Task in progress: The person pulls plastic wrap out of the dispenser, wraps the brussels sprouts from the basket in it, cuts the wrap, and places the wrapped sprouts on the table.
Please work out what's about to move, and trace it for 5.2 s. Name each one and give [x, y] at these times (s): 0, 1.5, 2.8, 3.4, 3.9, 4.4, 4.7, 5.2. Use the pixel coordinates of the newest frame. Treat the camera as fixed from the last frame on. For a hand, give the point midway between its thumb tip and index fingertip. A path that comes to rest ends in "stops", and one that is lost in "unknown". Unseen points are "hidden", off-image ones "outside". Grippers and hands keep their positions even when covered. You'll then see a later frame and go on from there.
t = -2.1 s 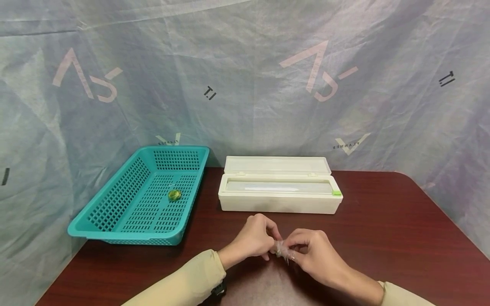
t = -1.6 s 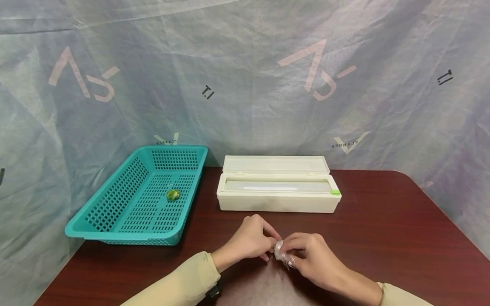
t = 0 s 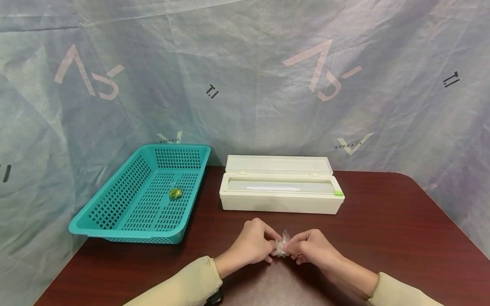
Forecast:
right hand: [287, 254] [281, 243] [280, 243] [280, 243] [281, 245] stops

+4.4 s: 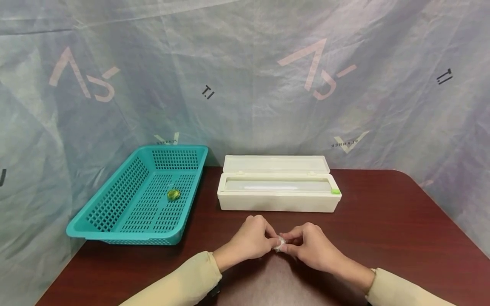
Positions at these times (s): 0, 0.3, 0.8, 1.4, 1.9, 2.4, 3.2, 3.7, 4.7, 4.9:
plastic-wrapped brussels sprout: [280, 244] [281, 244] [281, 244] [282, 242] [280, 245] [279, 245] [277, 246] [277, 247] [286, 243] [293, 242]
right hand: [279, 243] [279, 243] [281, 246] [283, 243] [284, 247] [277, 247] [276, 251] [275, 251] [285, 247] [292, 245]

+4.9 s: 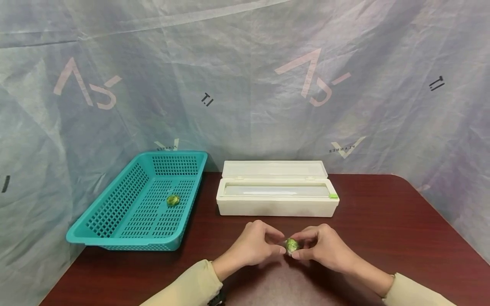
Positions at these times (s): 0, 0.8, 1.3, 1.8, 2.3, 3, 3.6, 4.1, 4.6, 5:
plastic-wrapped brussels sprout: [292, 246] [321, 242] [338, 238] [352, 234] [366, 230] stops
left hand: [286, 246] [310, 248] [320, 249] [328, 251] [332, 253] stops
right hand: [290, 249] [320, 243] [340, 239] [354, 234] [368, 230] [373, 229] [373, 229] [369, 231] [370, 229] [371, 227]

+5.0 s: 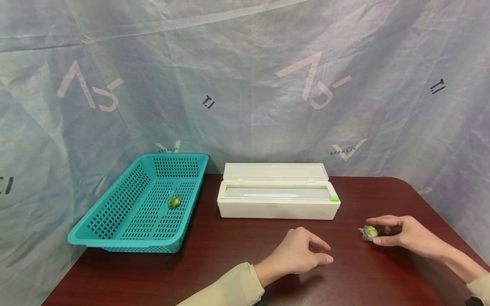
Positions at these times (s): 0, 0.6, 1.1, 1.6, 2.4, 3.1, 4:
left hand: [333, 256] [309, 249] [277, 256] [254, 256] [234, 189] [238, 194] [235, 196]
right hand: [373, 230] [353, 232] [316, 271] [310, 281] [325, 202] [323, 204] [324, 198]

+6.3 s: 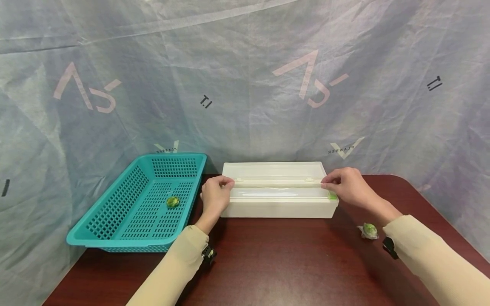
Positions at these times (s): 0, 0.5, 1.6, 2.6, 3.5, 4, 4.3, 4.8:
clear plastic wrap sheet: [277, 188] [277, 185] [278, 179] [280, 174] [279, 171] stops
left hand: [234, 182] [233, 177] [229, 166] [225, 158] [219, 153] [219, 150] [218, 148] [216, 143]
right hand: [323, 186] [323, 179] [331, 171] [341, 163] [352, 157] [357, 154] [358, 152] [361, 147]

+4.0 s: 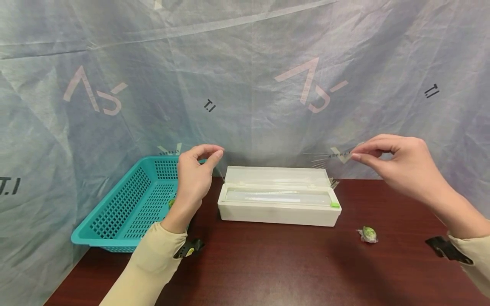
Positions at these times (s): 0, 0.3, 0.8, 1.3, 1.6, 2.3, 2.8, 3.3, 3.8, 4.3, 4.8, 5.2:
clear plastic wrap sheet: [282, 173] [282, 172] [283, 170] [283, 169] [284, 170] [285, 190] [285, 233] [283, 253] [282, 257] stops
left hand: [222, 152] [222, 150] [220, 145] [219, 143] [217, 144] [211, 173] [212, 245] [217, 295] [218, 302] [221, 305] [237, 252] [230, 222]
right hand: [357, 157] [358, 156] [360, 150] [364, 149] [369, 152] [384, 202] [377, 281] outside outside outside [338, 258] [334, 224]

